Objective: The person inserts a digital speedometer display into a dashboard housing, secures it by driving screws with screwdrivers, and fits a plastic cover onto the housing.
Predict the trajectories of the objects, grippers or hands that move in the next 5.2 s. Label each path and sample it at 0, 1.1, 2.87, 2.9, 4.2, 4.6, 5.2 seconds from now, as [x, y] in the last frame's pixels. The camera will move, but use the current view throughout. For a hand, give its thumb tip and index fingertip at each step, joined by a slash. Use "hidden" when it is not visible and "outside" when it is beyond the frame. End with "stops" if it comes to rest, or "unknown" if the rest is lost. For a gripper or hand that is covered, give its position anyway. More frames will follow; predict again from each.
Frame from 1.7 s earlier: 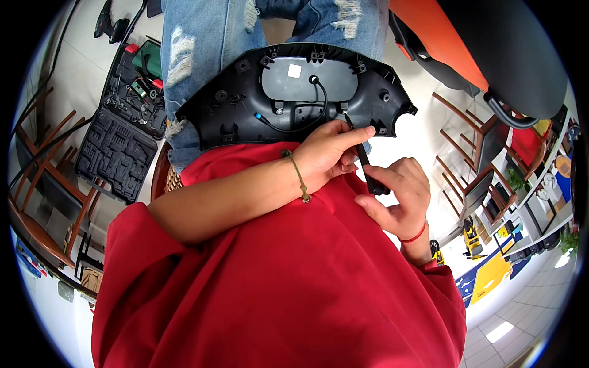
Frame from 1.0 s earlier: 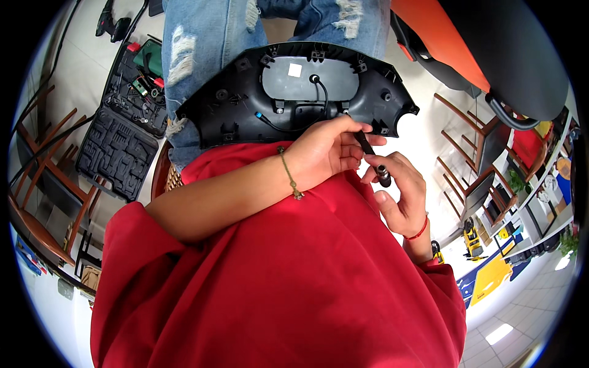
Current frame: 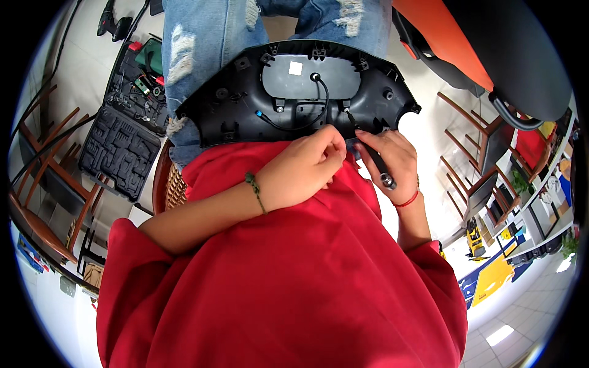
black L-shaped socket wrench: [374, 155] [372, 150] [368, 149] [368, 149] [372, 150] [386, 160] [423, 131]
left hand: [342, 154]/[343, 155] [368, 180]/[379, 162] [365, 175]/[393, 144] [365, 175]/[394, 144] [324, 168]/[325, 153] [248, 143]/[252, 133] [224, 116]/[226, 105]
right hand: [354, 150]/[362, 135] [360, 143]/[366, 129] [361, 143]/[361, 132] [362, 145]/[362, 134] [354, 140]/[363, 130] [371, 147]/[373, 140] [434, 137]/[429, 127]

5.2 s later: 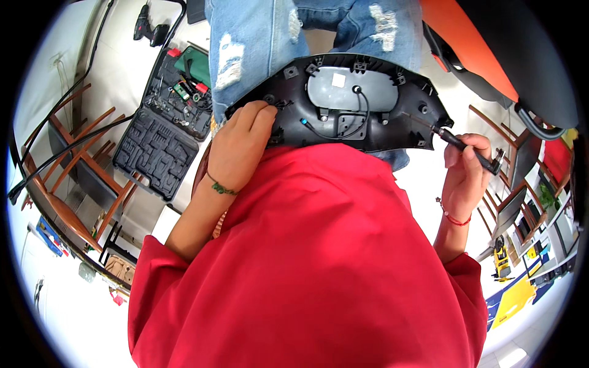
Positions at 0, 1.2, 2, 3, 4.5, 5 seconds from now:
black L-shaped socket wrench: [456, 143] [164, 22] [211, 36] [212, 36] [206, 30] [206, 30]
glossy black oval plastic cover: hidden hidden outside outside outside [212, 10]
left hand: [271, 123]/[273, 113] [144, 29]/[163, 14] [205, 38]/[208, 39] [211, 39]/[211, 43] outside [207, 18]/[211, 16]
right hand: [466, 149]/[461, 139] [179, 0]/outside outside outside outside outside

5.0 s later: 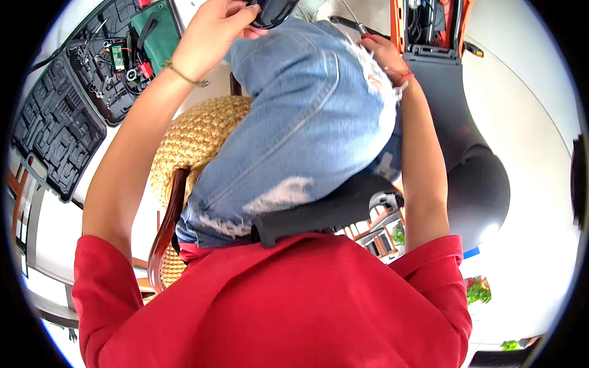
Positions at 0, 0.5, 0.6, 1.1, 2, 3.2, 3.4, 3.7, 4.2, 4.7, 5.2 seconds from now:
red-handled screwdriver: [361, 29] [443, 143] [441, 175] [409, 232] [408, 236] [414, 246] [414, 255] [408, 267] [402, 269] [405, 271] [391, 272]
glossy black oval plastic cover: [274, 9] [334, 138] [336, 152] [314, 184] [366, 170] [367, 179] stops
left hand: [254, 10]/[257, 8] [263, 162]/[283, 133] [272, 179]/[288, 149] [275, 196]/[290, 167] [303, 163]/[314, 138] [344, 177]/[358, 164] [275, 218]/[284, 212] [288, 219]/[300, 216] [287, 206]/[295, 204] [335, 239]/[343, 235] [352, 224]/[359, 208]
right hand: [362, 39]/[361, 48] [422, 123]/[419, 128] [423, 148]/[419, 150] [397, 197]/[389, 188] [381, 202]/[381, 198] [388, 209]/[390, 205] [389, 223]/[397, 214] [388, 250]/[404, 239] [392, 263]/[409, 252] [398, 278]/[412, 267] [386, 280]/[397, 271]

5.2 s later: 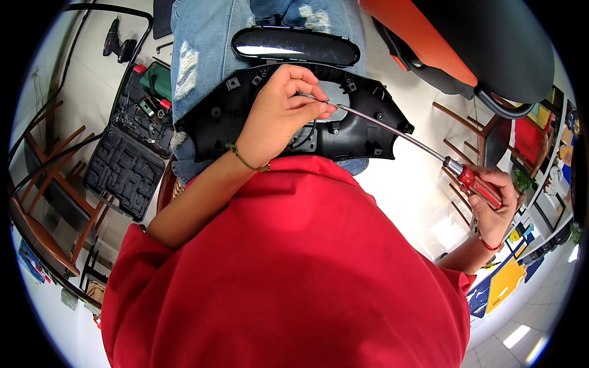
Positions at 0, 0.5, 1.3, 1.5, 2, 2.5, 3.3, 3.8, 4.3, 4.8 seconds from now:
red-handled screwdriver: [447, 162] [443, 162] [443, 167] [449, 169] [445, 164] [431, 154] [422, 134] [420, 128] [422, 126] [425, 118]
small black screw: [329, 103] [327, 109] [324, 95] [338, 92] [358, 95] [350, 85] [345, 80] [337, 80] stops
left hand: [322, 105]/[316, 82] [321, 108]/[321, 87] [316, 95]/[324, 78] [327, 90]/[342, 80] [358, 95]/[376, 100] [355, 91]/[371, 95] [382, 102]/[408, 109] [389, 97]/[405, 106] [389, 98]/[403, 109] [387, 94]/[394, 106]
right hand: [468, 200]/[481, 176] [467, 198]/[478, 173] [467, 206]/[478, 179] [473, 209]/[488, 183] [470, 210]/[486, 190] [453, 210]/[476, 188] [449, 185]/[471, 161] [460, 181]/[479, 163] [462, 175]/[478, 153] [468, 171]/[483, 149]

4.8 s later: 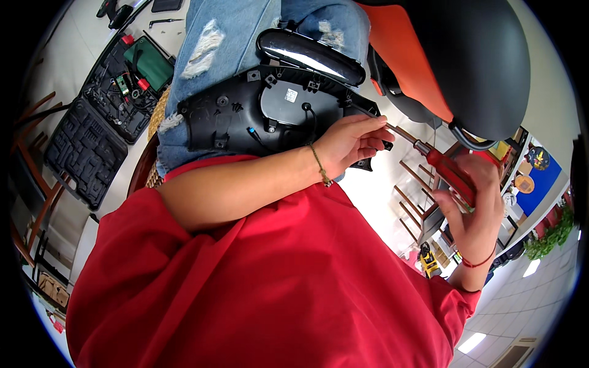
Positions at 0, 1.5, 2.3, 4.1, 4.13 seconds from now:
red-handled screwdriver: [418, 144] [414, 149] [411, 155] stops
left hand: [382, 118]/[385, 129] [370, 116]/[378, 127] [368, 111]/[370, 126] stops
right hand: [445, 187]/[459, 172] [450, 196]/[456, 184] [428, 215]/[461, 188] [421, 200]/[443, 176] [422, 197]/[446, 174]

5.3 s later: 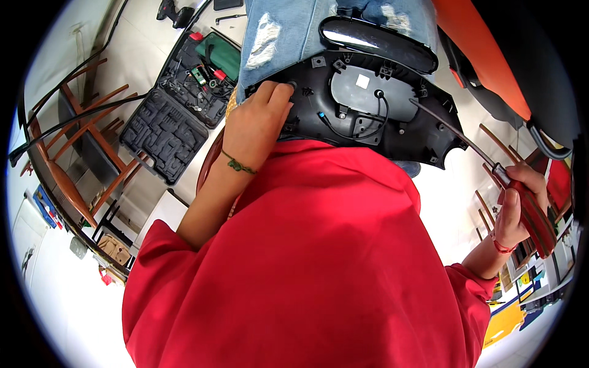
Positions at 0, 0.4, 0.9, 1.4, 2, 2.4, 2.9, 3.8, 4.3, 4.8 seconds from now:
red-handled screwdriver: [497, 168] [489, 167] [508, 184] [500, 179] [498, 178] [494, 172] [470, 180] [441, 154] stops
small black screw: hidden hidden [391, 102] [394, 109] [392, 107] [390, 108] [390, 94] [392, 78] [384, 72] [382, 70]
left hand: [289, 104]/[287, 95] [281, 109]/[285, 98] [384, 104]/[387, 93] [391, 112]/[393, 101] [391, 113]/[395, 102] [390, 113]/[393, 102] [389, 101]/[395, 90] [390, 94]/[401, 82] [389, 91]/[404, 94] [387, 82]/[403, 82]
right hand: [505, 191]/[512, 171] [496, 192]/[507, 166] [516, 218]/[532, 183] [515, 201]/[522, 177] [513, 199]/[520, 176] [512, 189]/[516, 172] [473, 225]/[495, 192] [428, 182]/[458, 167] [433, 185]/[462, 160] [428, 185]/[459, 163]

